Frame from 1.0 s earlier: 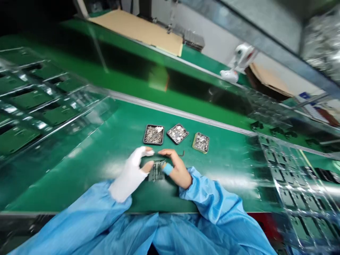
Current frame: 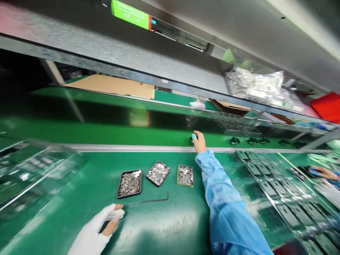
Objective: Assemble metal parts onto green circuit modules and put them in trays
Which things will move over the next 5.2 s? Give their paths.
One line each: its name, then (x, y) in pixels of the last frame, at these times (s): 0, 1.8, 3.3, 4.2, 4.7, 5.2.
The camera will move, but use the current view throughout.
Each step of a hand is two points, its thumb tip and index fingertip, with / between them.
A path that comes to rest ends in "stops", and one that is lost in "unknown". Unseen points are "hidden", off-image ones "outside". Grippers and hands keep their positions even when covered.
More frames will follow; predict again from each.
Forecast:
green circuit module: (193, 140) hidden (190, 153) stops
green circuit module: hidden (47, 154) (130, 236) (129, 242) (127, 238) (128, 238)
left hand: (119, 212)/(120, 209) (53, 163)/(42, 146) (129, 206)/(131, 208) outside/(128, 233) (134, 242)/(132, 220) (134, 244)/(134, 218)
right hand: (193, 136)/(193, 133) (156, 207)/(145, 205) (141, 209)/(137, 205) (143, 230)/(142, 237) (138, 227)/(137, 232) (141, 222)/(138, 227)

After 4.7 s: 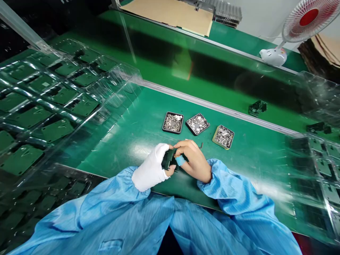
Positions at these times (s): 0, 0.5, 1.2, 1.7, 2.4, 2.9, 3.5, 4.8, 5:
green circuit module: (169, 159) (170, 159) (175, 153) (171, 155) (171, 155) (171, 155) (171, 153) (170, 160) (172, 152)
left hand: (172, 163)/(172, 150) (172, 164)/(174, 149) (173, 152)/(175, 144) (171, 157)/(170, 141) (164, 147)/(166, 139) (171, 160)/(170, 138) (172, 156)/(174, 144) (168, 151)/(169, 153) (168, 150)/(168, 136)
right hand: (178, 156)/(176, 159) (179, 154)/(177, 156) (180, 150)/(178, 152) (203, 125)/(198, 126) (201, 125)/(197, 125) (200, 126)/(198, 127) (180, 150)/(177, 151) (179, 155)/(174, 155) (185, 148)/(181, 149)

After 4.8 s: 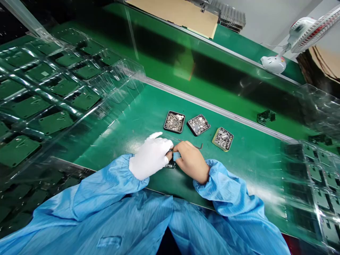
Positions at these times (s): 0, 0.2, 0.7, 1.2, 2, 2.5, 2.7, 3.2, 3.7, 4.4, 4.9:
green circuit module: (171, 159) (173, 151) (169, 151) (168, 152) (172, 155) (175, 155) (178, 156) (178, 156) (174, 154) (175, 156) (234, 104)
left hand: (168, 150)/(170, 153) (169, 149)/(169, 135) (163, 159)/(166, 144) (163, 160)/(165, 144) (169, 162)/(172, 143) (169, 163)/(173, 145) (166, 157)/(170, 137) (174, 147)/(169, 152) (174, 148)/(177, 145) (160, 139)/(160, 132) (164, 141)/(163, 135)
right hand: (179, 155)/(174, 155) (185, 148)/(182, 149) (188, 149)/(182, 148) (187, 157)/(178, 155) (177, 164)/(175, 160) (226, 138)/(222, 138) (227, 137)/(225, 137) (183, 148)/(179, 149) (178, 148)/(176, 149) (172, 171)/(175, 147) (239, 95)/(239, 95)

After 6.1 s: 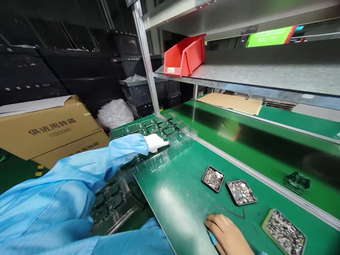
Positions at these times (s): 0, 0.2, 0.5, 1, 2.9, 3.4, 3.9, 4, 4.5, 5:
green circuit module: (161, 145) (162, 142) (169, 170) (192, 227) (193, 210) (193, 210) (184, 220) (190, 223) (201, 237) (204, 241)
left hand: (158, 150)/(167, 143) (156, 145)/(163, 135) (165, 184)/(174, 159) (196, 213)/(203, 207) unknown
right hand: (217, 237)/(204, 227) (220, 239)/(206, 229) (197, 215)/(197, 191) (204, 221)/(200, 209) unknown

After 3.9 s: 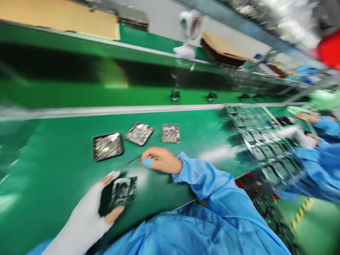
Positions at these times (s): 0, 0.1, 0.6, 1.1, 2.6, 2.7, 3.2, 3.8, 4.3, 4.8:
green circuit module: (119, 194) (126, 188) (136, 188) (137, 188) (129, 185) (128, 185) (125, 187) (123, 189) (112, 195) (96, 189)
left hand: (119, 194)/(117, 173) (121, 195)/(119, 173) (132, 194)/(130, 180) (135, 196)/(131, 179) (123, 183)/(125, 174) (124, 183)/(125, 173) (132, 192)/(126, 173) (135, 192)/(128, 181) (128, 193)/(124, 178) (106, 180)/(106, 167)
right hand: (140, 163)/(141, 163) (143, 164)/(143, 165) (135, 185)/(133, 189) (136, 181)/(135, 185) (136, 177)/(123, 178) (135, 177)/(123, 178) (139, 174)/(127, 178) (139, 178)/(125, 177) (134, 167)/(127, 166) (146, 131)/(144, 133)

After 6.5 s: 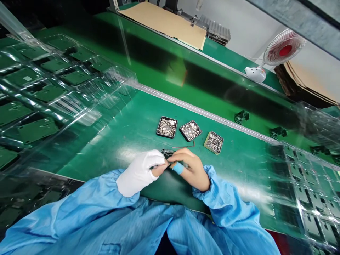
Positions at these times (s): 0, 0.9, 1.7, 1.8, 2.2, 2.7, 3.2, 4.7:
green circuit module: (168, 156) (168, 156) (168, 156) (168, 156) (167, 158) (167, 161) (166, 164) (162, 155)
left hand: (168, 162)/(165, 170) (145, 133)/(147, 135) (163, 172)/(159, 178) (164, 173)/(160, 180) (171, 172)/(169, 154) (167, 166)/(170, 151) (166, 165)/(169, 157) (155, 166)/(161, 150)
right hand: (172, 165)/(165, 162) (140, 185)/(138, 183) (164, 174)/(164, 172) (166, 176)/(166, 173) (177, 163)/(177, 165) (175, 158)/(173, 160) (173, 160)/(168, 160) (178, 157)/(171, 156)

